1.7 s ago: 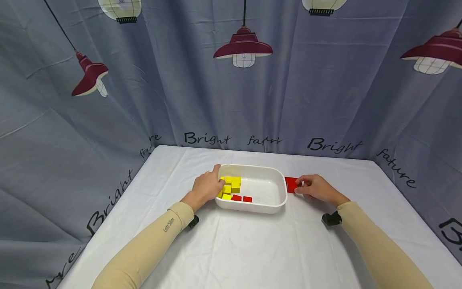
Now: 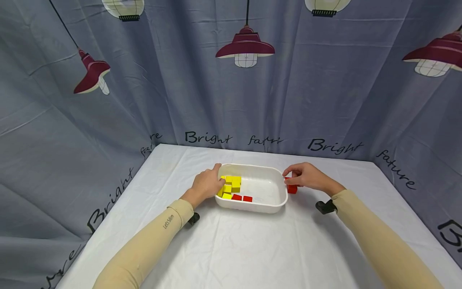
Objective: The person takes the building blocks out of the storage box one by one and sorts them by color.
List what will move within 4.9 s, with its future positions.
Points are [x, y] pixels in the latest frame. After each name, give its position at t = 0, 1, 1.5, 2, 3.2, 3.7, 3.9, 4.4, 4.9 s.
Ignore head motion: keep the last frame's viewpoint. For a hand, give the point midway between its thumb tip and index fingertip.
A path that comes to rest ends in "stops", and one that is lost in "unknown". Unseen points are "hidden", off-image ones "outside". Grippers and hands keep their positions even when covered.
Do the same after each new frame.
right hand: [290, 180] [282, 178] [273, 179] [263, 181] [254, 196] [255, 196] [256, 194] [257, 191] [258, 191]

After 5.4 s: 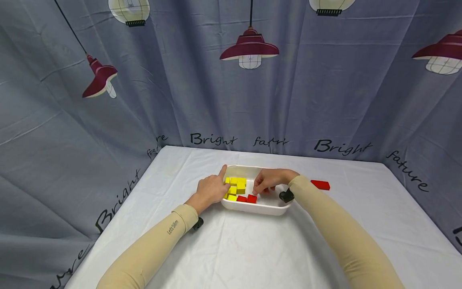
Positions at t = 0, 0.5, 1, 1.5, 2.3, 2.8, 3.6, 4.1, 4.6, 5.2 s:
red cube block: [252, 199] [252, 199] [251, 198] [250, 198] [250, 196] [253, 191] [267, 181] [280, 176] [292, 175] [308, 178]
right hand: [261, 194] [262, 200] [262, 199] [260, 199] [260, 195] [263, 191] [277, 181] [290, 178] [302, 175] [318, 180]

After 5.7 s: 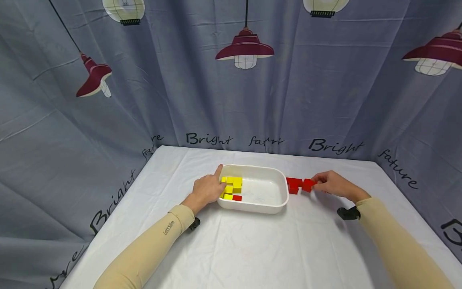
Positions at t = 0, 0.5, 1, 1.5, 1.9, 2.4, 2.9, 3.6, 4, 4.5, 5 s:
right hand: [316, 186] [317, 190] [317, 191] [315, 188] [316, 188] [315, 186] [308, 182] [292, 180] [283, 182] [270, 184] [261, 187]

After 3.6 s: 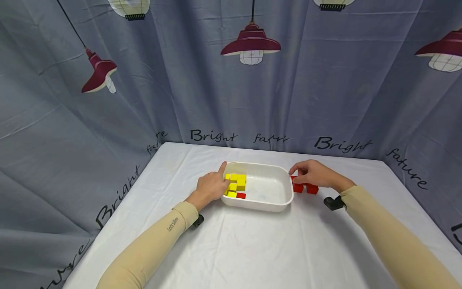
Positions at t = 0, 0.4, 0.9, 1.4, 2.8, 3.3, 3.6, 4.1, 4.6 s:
right hand: [297, 178] [288, 180] [275, 182] [265, 185] [249, 194] stops

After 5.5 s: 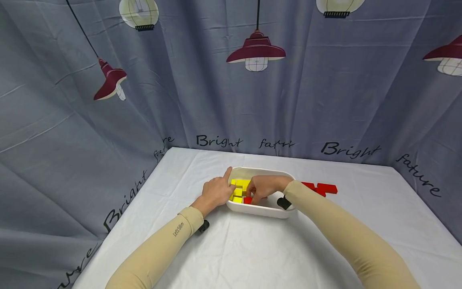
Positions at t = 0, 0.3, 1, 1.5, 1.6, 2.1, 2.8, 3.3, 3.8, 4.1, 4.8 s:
red cube block: [248, 201] [250, 200] [262, 192] [273, 185] [276, 185] [292, 182] [318, 185] [331, 189] [335, 196] stops
right hand: [256, 204] [258, 202] [270, 193] [281, 187] [284, 186] [301, 185] [325, 187] [337, 191] [342, 197] stops

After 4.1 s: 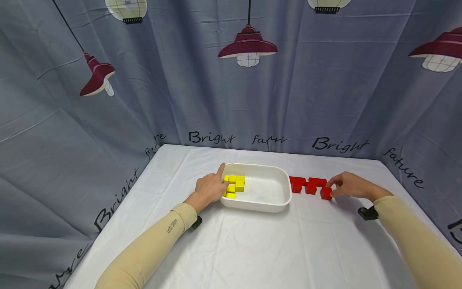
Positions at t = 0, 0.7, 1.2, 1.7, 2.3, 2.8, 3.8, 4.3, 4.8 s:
right hand: [333, 193] [332, 190] [330, 186] [318, 179] [300, 177] [283, 176] [263, 178] [255, 180] [250, 181]

